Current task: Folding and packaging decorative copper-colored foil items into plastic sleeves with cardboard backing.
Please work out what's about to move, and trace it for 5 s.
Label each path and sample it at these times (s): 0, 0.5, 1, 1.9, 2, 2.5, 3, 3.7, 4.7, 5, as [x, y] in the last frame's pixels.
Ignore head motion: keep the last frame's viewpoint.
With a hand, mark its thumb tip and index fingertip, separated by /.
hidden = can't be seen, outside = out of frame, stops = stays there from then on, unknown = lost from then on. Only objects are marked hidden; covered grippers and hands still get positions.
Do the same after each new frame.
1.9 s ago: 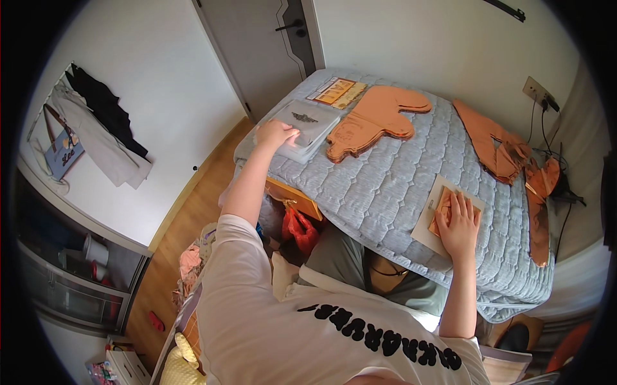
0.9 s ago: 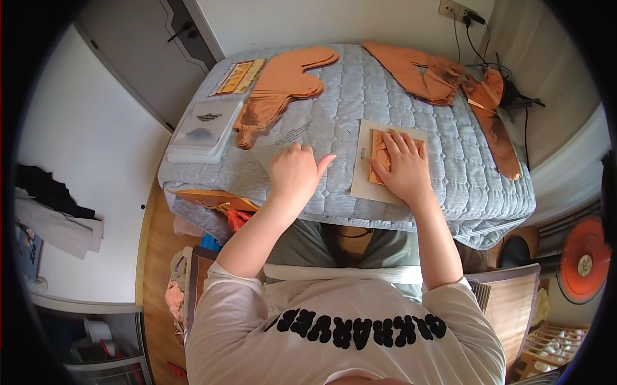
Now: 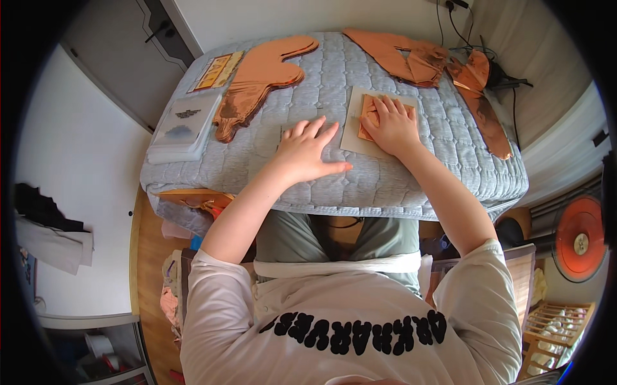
folded copper foil balloon: [387, 120] [387, 114] [386, 115] [387, 136] [386, 136] [388, 136] [386, 134] [388, 135] [385, 134] [375, 133]
grey cardboard backing card: [380, 123] [381, 117] [381, 118] [381, 138] [380, 138] [381, 139] [380, 139] [383, 140] [380, 140] [373, 138]
clear plastic sleeve with warning text: [303, 146] [310, 131] [309, 126] [322, 134] [324, 133] [335, 133] [339, 136] [356, 138] stops
left hand: [345, 170]/[333, 124] [348, 140]/[339, 113] [346, 129]/[339, 106] [358, 132]/[359, 109] [360, 131]/[360, 108] [370, 134]/[372, 107] [366, 147]/[358, 109] [381, 152]/[368, 113] [381, 151]/[368, 110] unknown
right hand: [363, 119]/[379, 98] [363, 112]/[380, 94] [363, 114]/[378, 95] [371, 132]/[375, 111] [371, 132]/[374, 112] [376, 130]/[375, 111] [382, 126]/[380, 101] [396, 126]/[394, 99] [412, 167]/[403, 122] [405, 167]/[395, 123]

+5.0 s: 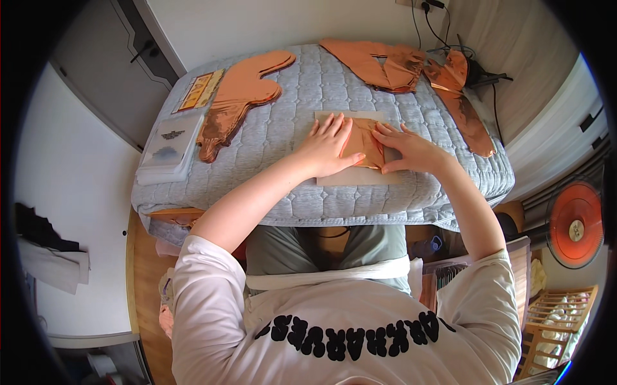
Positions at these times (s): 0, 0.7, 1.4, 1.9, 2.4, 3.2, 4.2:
folded copper foil balloon: [353, 142] [335, 142] [323, 145] [335, 180] [359, 200] [346, 226] [342, 220]
grey cardboard backing card: [351, 147] [334, 147] [325, 149] [335, 185] [357, 203] [345, 227] [340, 223]
clear plastic sleeve with warning text: [334, 148] [332, 147] [325, 149] [335, 185] [355, 203] [343, 228] [341, 223]
right hand: [384, 174]/[373, 131] [364, 171]/[362, 141] [363, 171]/[355, 146] [378, 209]/[371, 215] [390, 218]/[378, 218] [384, 236]/[375, 238] [390, 235]/[376, 236]

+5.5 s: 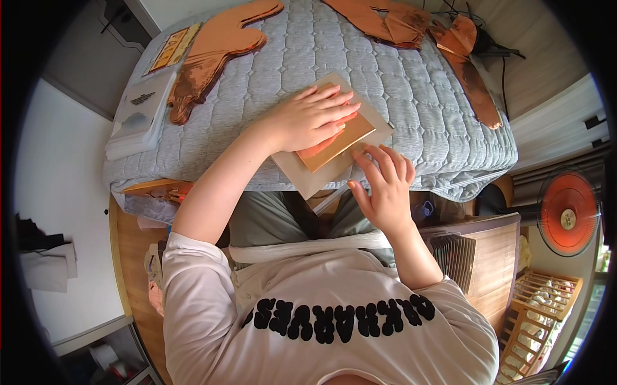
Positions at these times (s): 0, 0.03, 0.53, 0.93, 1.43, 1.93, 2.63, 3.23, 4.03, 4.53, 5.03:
folded copper foil balloon: [327, 133] [327, 133] [327, 132] [327, 132] [323, 130] [325, 125] [325, 128] [331, 128] [345, 123] [351, 125] [351, 125]
grey cardboard backing card: [328, 136] [328, 136] [328, 135] [328, 135] [323, 133] [325, 128] [326, 130] [329, 131] [344, 126] stops
clear plastic sleeve with warning text: [329, 138] [329, 138] [329, 137] [329, 137] [324, 134] [326, 129] [327, 132] [331, 133] [346, 128] stops
thin clear plastic straw: hidden hidden hidden hidden hidden hidden hidden hidden [469, 72] [418, 137] [401, 124]
left hand: [339, 126]/[356, 106] [338, 126]/[356, 106] [338, 126]/[355, 105] [341, 131]/[356, 105] [318, 87]/[332, 61] [329, 91]/[351, 75] [339, 132]/[350, 93] [337, 150]/[344, 90] [359, 125]/[355, 86] [366, 126]/[361, 86] [366, 128]/[361, 85]
right hand: [350, 183]/[361, 154] [349, 183]/[358, 154] [323, 202]/[342, 159] [335, 188]/[343, 154] [328, 205]/[335, 158] [323, 198]/[332, 154] [347, 175]/[357, 139] [485, 101]/[486, 95] [472, 84]/[475, 90] [435, 150]/[437, 149] [406, 133]/[411, 129]

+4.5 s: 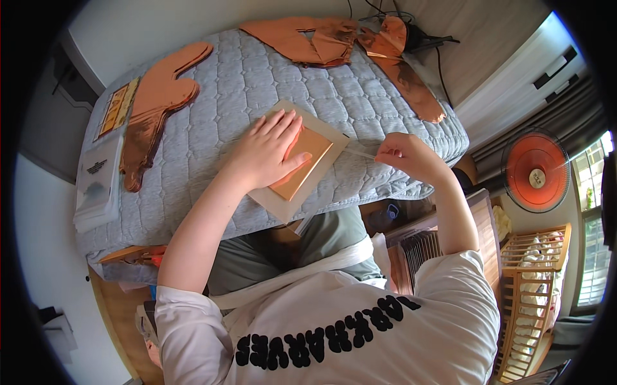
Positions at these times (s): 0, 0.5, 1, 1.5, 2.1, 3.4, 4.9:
folded copper foil balloon: [293, 159] [293, 158] [294, 158] [293, 157] hidden [290, 159] [275, 120]
grey cardboard backing card: [292, 161] [291, 160] [292, 160] [291, 160] hidden [290, 161] [275, 123]
clear plastic sleeve with warning text: [294, 163] [293, 162] [294, 162] [294, 161] hidden [292, 162] [277, 125]
thin clear plastic straw: [361, 153] [341, 145] [332, 137] hidden hidden hidden hidden
right hand: [379, 162]/[382, 160] [348, 154]/[352, 148] [348, 157]/[352, 148] [342, 168]/[350, 149] [336, 172]/[344, 148] [325, 169]/[330, 140] [292, 173]/[290, 171]

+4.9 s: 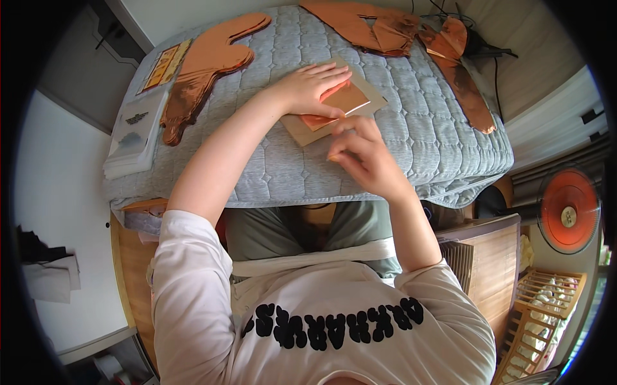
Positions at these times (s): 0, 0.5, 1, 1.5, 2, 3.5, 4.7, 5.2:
folded copper foil balloon: [328, 98] [323, 139] [323, 157] [330, 153] [324, 155] [321, 160] [281, 193] [372, 251]
grey cardboard backing card: [328, 101] [323, 140] [325, 157] [328, 156] [322, 156] [319, 161] [284, 190] [372, 247]
clear plastic sleeve with warning text: [329, 103] [323, 142] [326, 159] [328, 157] [322, 156] [319, 161] [284, 190] [372, 247]
left hand: [337, 117]/[349, 72] [326, 168]/[355, 109] [320, 187]/[363, 129] [301, 202]/[306, 175] [283, 207]/[281, 194] [268, 199]/[269, 183] [227, 208]/[250, 185] [308, 243]/[318, 204]
right hand: [338, 153]/[337, 150] [473, 182]/[480, 172] [378, 191]/[379, 178] [382, 190]/[381, 188] [374, 201]/[376, 196] [378, 191]/[376, 192] [333, 242]/[335, 240] [403, 260]/[409, 246]

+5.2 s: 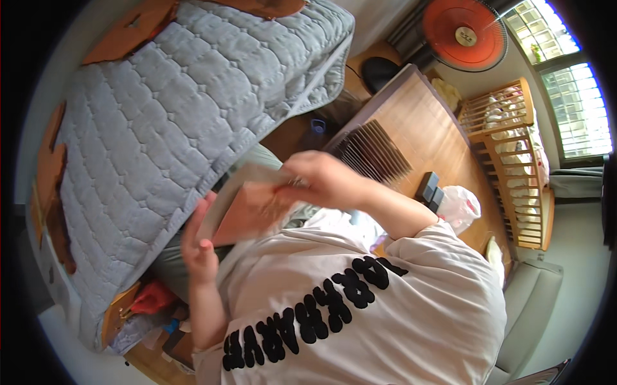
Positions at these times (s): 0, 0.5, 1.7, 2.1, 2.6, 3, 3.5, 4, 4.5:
folded copper foil balloon: [251, 214] [386, 147] hidden hidden hidden hidden hidden hidden hidden
grey cardboard backing card: [247, 210] [384, 143] hidden hidden hidden hidden hidden hidden hidden
clear plastic sleeve with warning text: [247, 210] [384, 143] hidden hidden hidden hidden hidden hidden hidden
thin adhesive liner strip: hidden hidden hidden hidden [199, 292] [162, 294] hidden hidden hidden
red plastic trash bag: [151, 298] [151, 298] [151, 298] [151, 298] [151, 298] [159, 292] [164, 300] [165, 302] [159, 296]
right hand: [289, 196]/[283, 178] [402, 140]/[411, 140] [299, 165]/[297, 153] [191, 265]/[188, 270] [193, 278]/[186, 278] [156, 285]/[154, 281] [153, 295]/[150, 293] [157, 290]/[157, 287] [157, 291]/[155, 289]

